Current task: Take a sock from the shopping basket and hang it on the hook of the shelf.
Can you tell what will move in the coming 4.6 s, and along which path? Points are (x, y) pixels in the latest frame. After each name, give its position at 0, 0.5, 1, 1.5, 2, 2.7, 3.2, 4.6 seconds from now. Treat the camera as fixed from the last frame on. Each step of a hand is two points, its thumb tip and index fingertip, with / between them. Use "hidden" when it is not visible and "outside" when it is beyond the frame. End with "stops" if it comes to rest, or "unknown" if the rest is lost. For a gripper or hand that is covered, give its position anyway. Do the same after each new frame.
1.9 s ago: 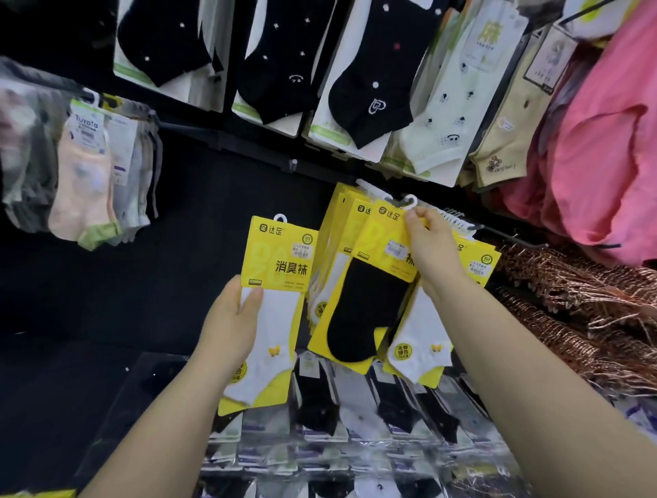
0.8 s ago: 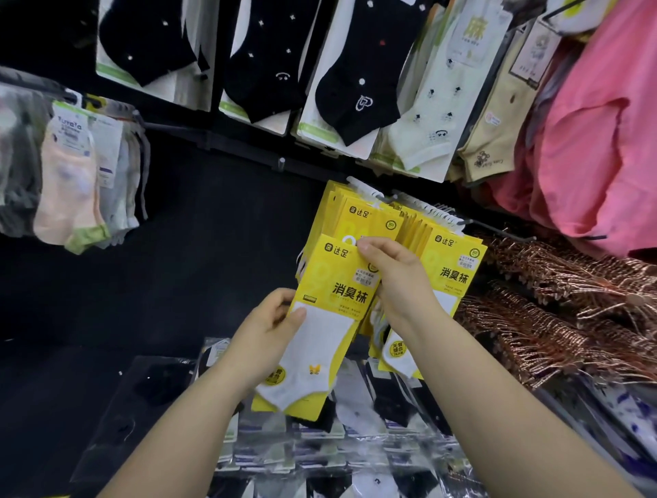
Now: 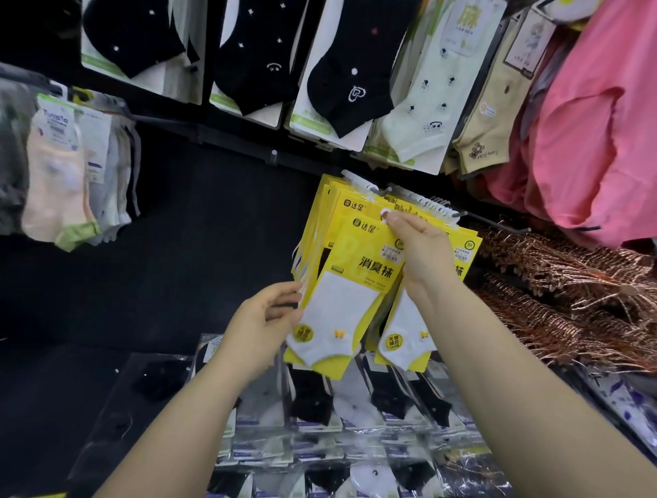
white socks on yellow card: (347, 287) (351, 265) (342, 267) stops
left hand: (299, 311)/(306, 284) (306, 310)/(315, 300) (299, 360)/(307, 355) outside outside outside outside outside
right hand: (386, 212)/(382, 210) (380, 191)/(370, 184) (349, 283)/(362, 260) outside outside outside (156, 491)/(169, 475) (144, 497)/(141, 481)

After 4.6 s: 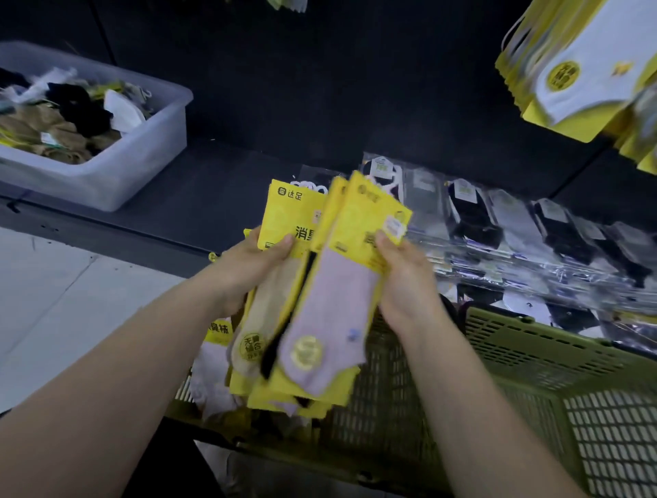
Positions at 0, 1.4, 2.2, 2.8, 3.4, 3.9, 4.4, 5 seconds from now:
white socks on yellow card: hidden (422, 272) outside (647, 7) outside outside hidden hidden
lilac socks on yellow card: (339, 293) (331, 258) (481, 94) (511, 55) (626, 74) outside outside outside
black ankle socks on yellow card: hidden hidden hidden hidden (544, 69) (502, 71) (557, 71) (620, 92)
left hand: (292, 234)/(289, 230) (341, 213)/(318, 187) (506, 33)/outside outside outside outside outside outside
right hand: (372, 235)/(366, 225) (477, 145)/(469, 155) outside outside outside outside outside outside

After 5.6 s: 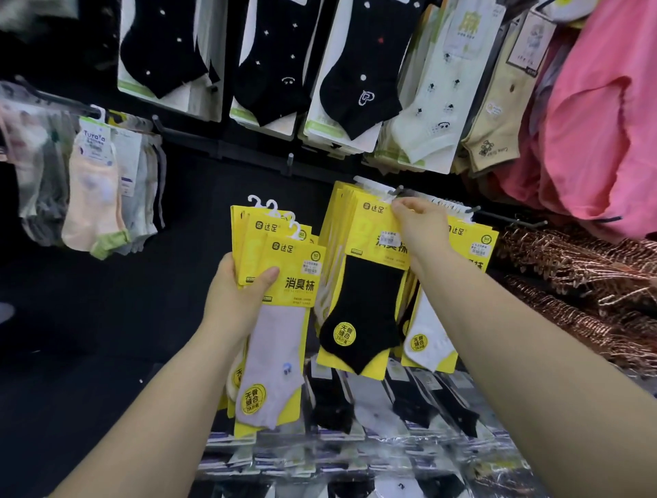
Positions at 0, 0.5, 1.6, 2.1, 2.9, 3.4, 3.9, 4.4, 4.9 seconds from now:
lilac socks on yellow card: (277, 331) (291, 330) (365, 283) (361, 278) (340, 273) stops
cream socks on yellow card: hidden hidden (269, 319) (279, 320) (259, 332) (256, 289) (272, 226) (271, 185) (271, 185)
beige socks on yellow card: hidden hidden hidden hidden hidden (200, 304) (179, 307) (218, 323) (210, 314)
left hand: (275, 263)/(260, 254) (292, 251)/(279, 244) (263, 253)/(257, 256) (277, 252)/(270, 251) (252, 264)/(235, 247) (215, 248)/(200, 235) (183, 244)/(174, 230) (225, 245)/(212, 235) (223, 250)/(199, 233)
right hand: (393, 197)/(387, 198) (354, 226)/(375, 220) (398, 215)/(403, 226) (392, 237)/(417, 242) (283, 249)/(298, 223) (297, 184)/(292, 186) (301, 167)/(300, 162) (237, 221)/(248, 209) (251, 209)/(249, 210)

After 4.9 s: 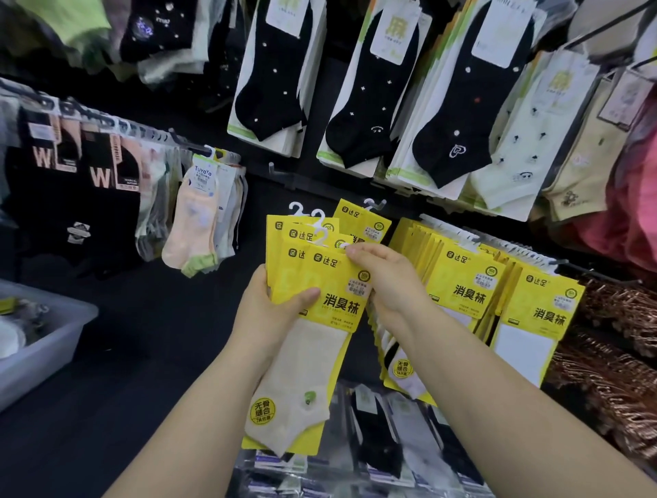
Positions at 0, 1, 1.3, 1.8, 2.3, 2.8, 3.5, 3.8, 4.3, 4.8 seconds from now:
beige socks on yellow card: (306, 347) (349, 262) (363, 239) (363, 239) hidden hidden hidden hidden hidden hidden
lilac socks on yellow card: hidden (290, 352) (308, 352) (355, 304) (354, 276) (363, 224) hidden hidden hidden hidden
cream socks on yellow card: hidden hidden hidden (285, 322) (291, 331) (325, 330) (351, 274) (359, 226) (359, 226) hidden
gray socks with red emblem on yellow card: hidden hidden hidden hidden hidden (292, 253) (291, 325) (314, 325) (360, 296) (347, 272)
left hand: (316, 285)/(295, 268) (287, 275)/(288, 274) (302, 273)/(302, 271) (272, 264)/(277, 270) (280, 271)/(284, 278) (290, 269)/(301, 278) (274, 275)/(281, 291) (305, 278)/(319, 286) (326, 299)/(324, 278) (331, 313)/(331, 291)
right hand: (343, 249)/(341, 250) (357, 235)/(370, 229) (330, 265)/(352, 255) (401, 220)/(394, 223) (373, 221)/(396, 214) (368, 245)/(369, 245) (381, 225)/(392, 219) (346, 236)/(352, 234) (393, 213)/(387, 216) (374, 218)/(394, 214)

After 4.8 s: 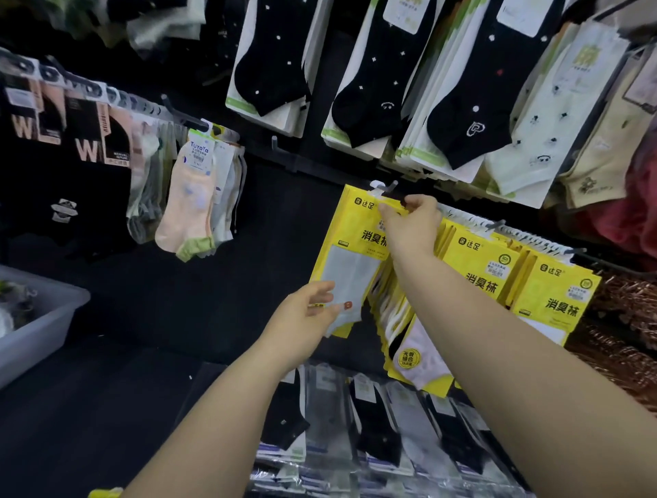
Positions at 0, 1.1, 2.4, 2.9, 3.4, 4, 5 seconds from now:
left hand: (336, 300)/(336, 278) (326, 321)/(332, 297) outside outside outside outside outside
right hand: (382, 201)/(403, 198) (342, 275)/(341, 255) outside outside outside outside outside

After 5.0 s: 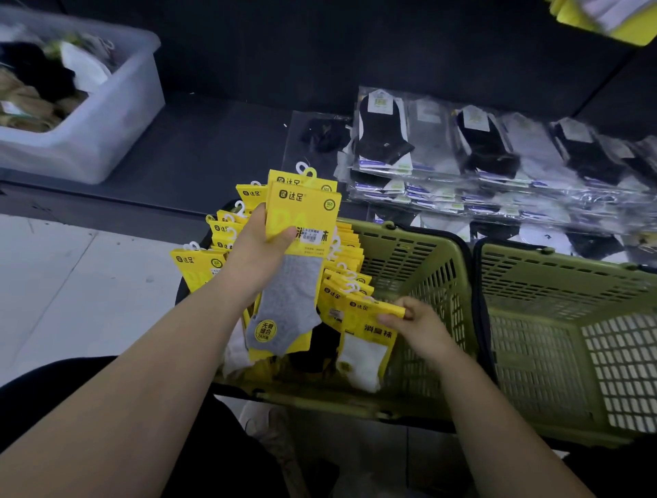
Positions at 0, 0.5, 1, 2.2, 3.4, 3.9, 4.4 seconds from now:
gray socks on yellow card: (291, 272) (297, 216) hidden hidden hidden hidden hidden
white socks on yellow card: (368, 344) (320, 288) (280, 268) hidden hidden hidden hidden
black no-show socks on yellow card: hidden hidden (326, 323) (327, 280) (281, 275) (287, 271) hidden
black socks with yellow emblem on yellow card: hidden hidden hidden hidden (324, 332) (373, 302) (318, 287)
left hand: (293, 222)/(293, 208) (319, 226)/(311, 210) (280, 224)/(274, 208) (287, 191)/(281, 202) (296, 224)/(268, 201) (301, 219)/(275, 194) (312, 217)/(292, 206)
right hand: (378, 319)/(387, 319) (354, 213)/(357, 214) (339, 308)/(373, 284) (350, 206)/(347, 206) (337, 302)/(347, 280) (420, 253)/(406, 258) (361, 201)/(353, 211)

